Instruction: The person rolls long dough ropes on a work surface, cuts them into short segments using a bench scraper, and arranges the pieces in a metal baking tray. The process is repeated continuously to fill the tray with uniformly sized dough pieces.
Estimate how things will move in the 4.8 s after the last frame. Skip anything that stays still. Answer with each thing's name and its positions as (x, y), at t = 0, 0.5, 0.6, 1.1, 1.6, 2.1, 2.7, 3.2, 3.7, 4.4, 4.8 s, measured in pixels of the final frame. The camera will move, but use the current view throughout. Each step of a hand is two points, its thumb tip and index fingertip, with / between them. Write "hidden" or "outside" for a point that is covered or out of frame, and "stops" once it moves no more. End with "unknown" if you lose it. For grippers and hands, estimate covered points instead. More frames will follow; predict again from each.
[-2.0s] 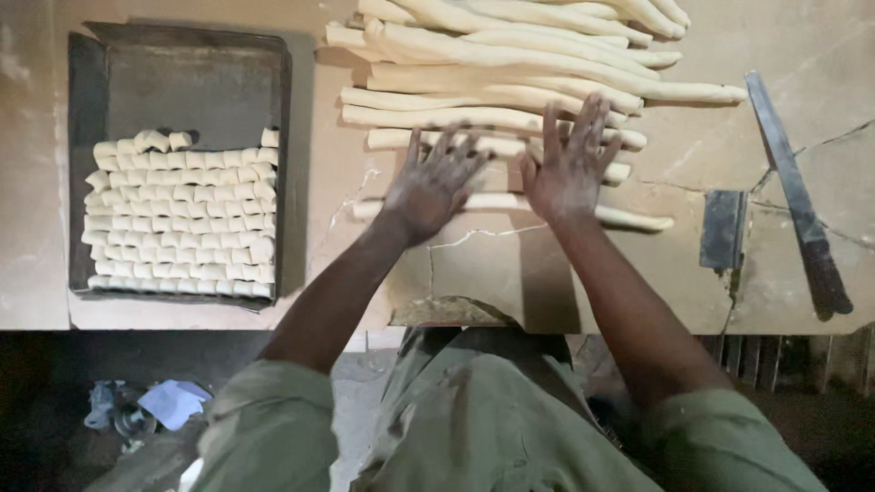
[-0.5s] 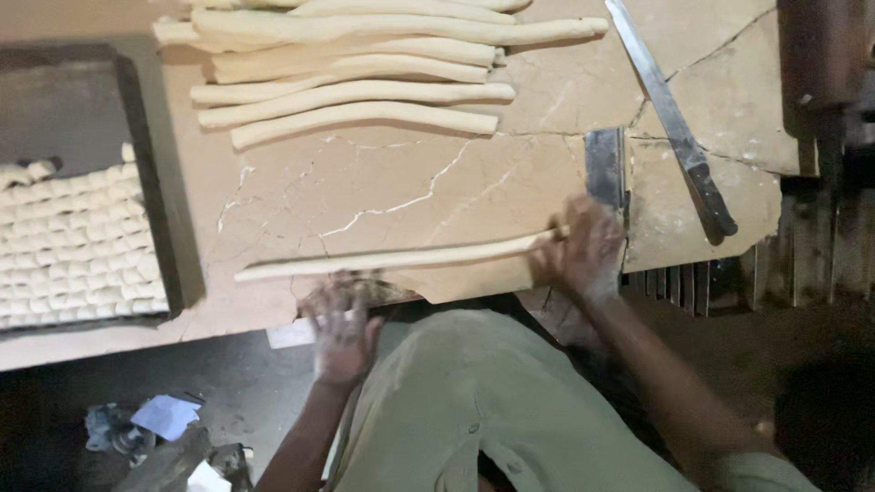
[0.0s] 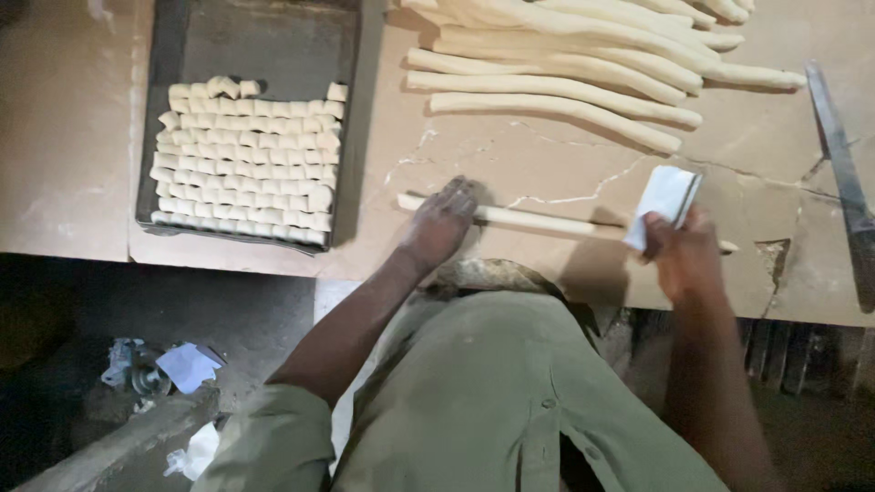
metal bench scraper: (663, 208) (423, 203) (439, 200) (483, 204) (526, 213) (564, 223) (614, 233) (655, 240) (701, 245) (746, 194) (751, 193)
long dough rope: (561, 224) (554, 227) (552, 225) (559, 226) (564, 227) (552, 226) (548, 226) stops
left hand: (466, 219)/(475, 196) (417, 222)/(418, 203) (415, 220)/(421, 196) (451, 222)/(457, 195) (489, 231)/(495, 200) (526, 236)/(533, 200) (566, 244)/(569, 216) (609, 251)/(610, 222) (646, 259)/(643, 236) (632, 245)/(636, 208) (442, 213)/(429, 170)
right hand: (651, 213)/(652, 209) (444, 234)/(454, 195) (449, 229)/(461, 195) (492, 233)/(506, 196) (525, 239)/(546, 200) (560, 245)/(578, 213) (605, 260)/(624, 233) (638, 268)/(665, 238) (677, 267)/(698, 249) (733, 208)/(752, 224) (605, 213)/(623, 199)

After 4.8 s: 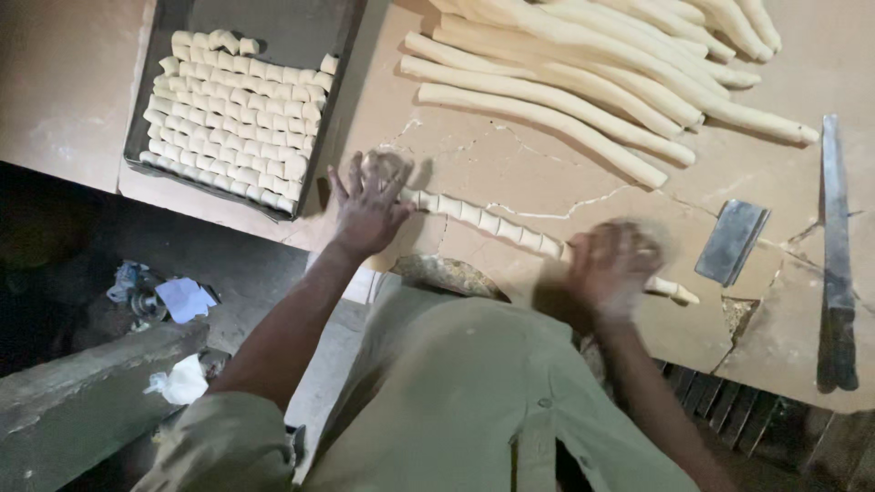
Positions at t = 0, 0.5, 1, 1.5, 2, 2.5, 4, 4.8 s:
long dough rope: (520, 235) (460, 172) (283, 40) (278, 43) (267, 41) stops
left hand: (418, 203)/(412, 158) (434, 174)/(449, 144) (254, 54)/(257, 15) (271, 64)/(268, 20) (556, 292)/(585, 248) (518, 242)/(533, 213) (371, 74)/(383, 53) (516, 267)/(520, 222)
right hand: (581, 235)/(603, 224) (468, 189)/(486, 171) (349, 69)/(334, 34) (355, 102)/(353, 67) (599, 286)/(608, 276) (544, 251)/(544, 230) (491, 228)/(493, 210) (629, 264)/(654, 239)

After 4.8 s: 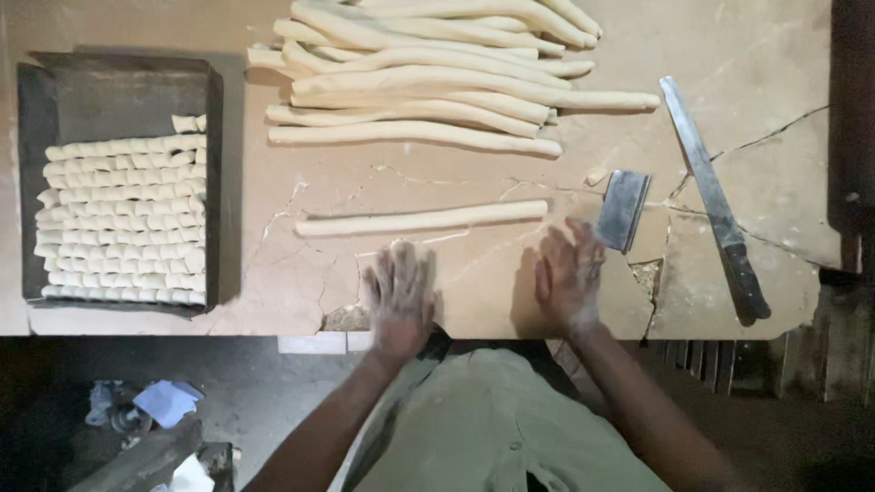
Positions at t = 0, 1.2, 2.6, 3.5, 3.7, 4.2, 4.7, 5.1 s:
metal bench scraper: (622, 209) (622, 209) (622, 209) (622, 209) (654, 190) (347, 285) (346, 247) (386, 247)
long dough rope: (424, 220) (451, 238) (445, 285) (443, 281) (442, 263) (439, 260) stops
left hand: (437, 292)/(425, 249) (436, 236)/(441, 192) (355, 301)/(348, 261) (417, 319)/(403, 277) (422, 282)/(427, 246) (312, 269)/(310, 243) (332, 266)/(333, 240) (357, 267)/(359, 232)
right hand: (539, 258)/(553, 229) (500, 191)/(541, 145) (515, 301)/(533, 268) (574, 257)/(632, 226) (624, 190)/(666, 191) (373, 305)/(380, 269) (373, 274)/(386, 232) (396, 271)/(409, 235)

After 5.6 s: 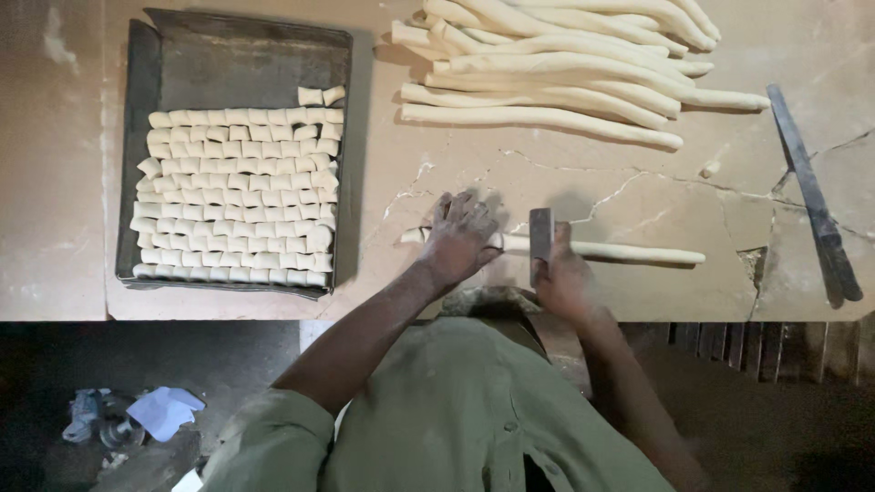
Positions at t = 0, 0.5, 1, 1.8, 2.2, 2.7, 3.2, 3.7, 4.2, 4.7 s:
metal bench scraper: (540, 239) (578, 247) (612, 250) (655, 256) (696, 255) (716, 256) stops
long dough rope: (551, 249) (549, 248) (546, 247) (545, 245) (541, 246) (536, 244) (520, 234) (270, 108) stops
left hand: (496, 257)/(501, 220) (534, 262)/(539, 227) (569, 266)/(570, 236) (626, 270)/(625, 245) (647, 274)/(644, 244) (604, 251)/(599, 214) (474, 251)/(472, 216) (284, 141)/(278, 103) (305, 145)/(295, 106) (475, 227)/(481, 176)
right hand: (535, 263)/(551, 229) (566, 276)/(579, 233) (601, 272)/(617, 236) (651, 281)/(671, 246) (676, 271)/(709, 238) (661, 268)/(661, 252) (515, 261)/(518, 227) (361, 146)/(349, 113) (331, 163)/(339, 111) (502, 287)/(501, 257)

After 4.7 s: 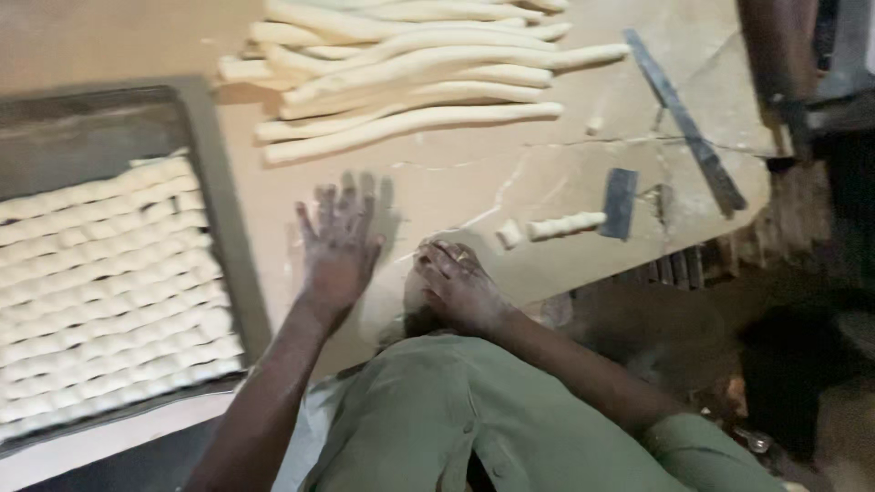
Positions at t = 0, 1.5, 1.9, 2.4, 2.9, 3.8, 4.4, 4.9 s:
metal bench scraper: (619, 204) (619, 204) (619, 204) (628, 139) (632, 130) stops
long dough rope: (413, 120) (413, 120) (415, 125) (435, 174) (466, 255) (477, 221) (489, 264) (469, 220)
left hand: (383, 245)/(371, 192) (41, 206)/(18, 187) (393, 147)/(379, 101) (437, 112)/(404, 70) (483, 318)/(481, 276) (428, 220)/(415, 177) (401, 308)/(391, 271) (368, 255)/(337, 221)
right hand: (431, 293)/(420, 264) (167, 233)/(131, 208) (433, 204)/(432, 160) (576, 185)/(585, 146) (501, 302)/(483, 269) (432, 218)/(444, 168) (541, 266)/(547, 231) (552, 208)/(568, 162)

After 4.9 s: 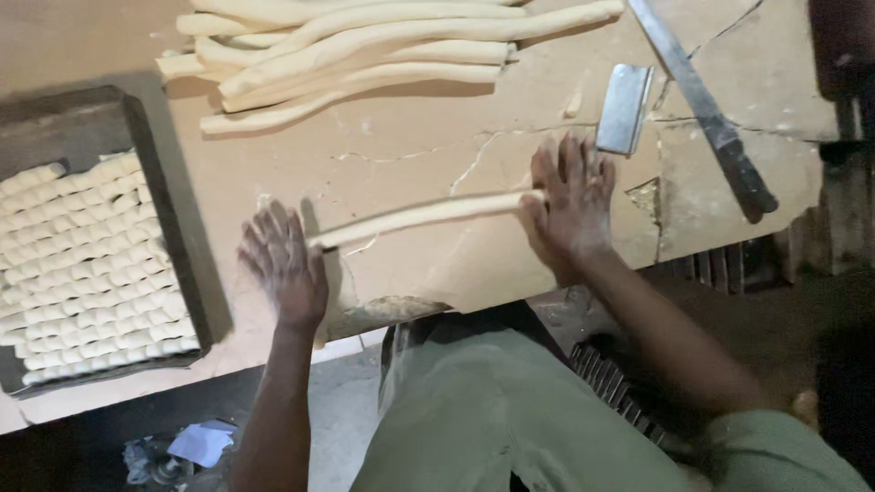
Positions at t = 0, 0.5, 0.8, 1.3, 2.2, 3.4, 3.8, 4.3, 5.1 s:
metal bench scraper: (623, 109) (628, 90) (558, 144) (281, 256) (375, 233) (480, 225) (498, 225) (543, 212) (613, 200)
long dough rope: (431, 212) (429, 245) (432, 233) (422, 240) stops
left hand: (319, 247)/(290, 211) (437, 279)/(427, 238) (333, 263)/(331, 240) (292, 272)/(283, 251) (349, 257)/(345, 221) (441, 248)/(434, 217) (478, 245)/(471, 209) (521, 237)/(514, 207) (585, 225)/(580, 199)
right hand: (524, 201)/(545, 147) (595, 100)/(682, 77) (548, 155)/(556, 161) (320, 280)/(312, 231) (388, 255)/(394, 214) (479, 246)/(493, 211) (509, 245)/(526, 212) (550, 236)/(568, 199) (623, 206)/(640, 211)

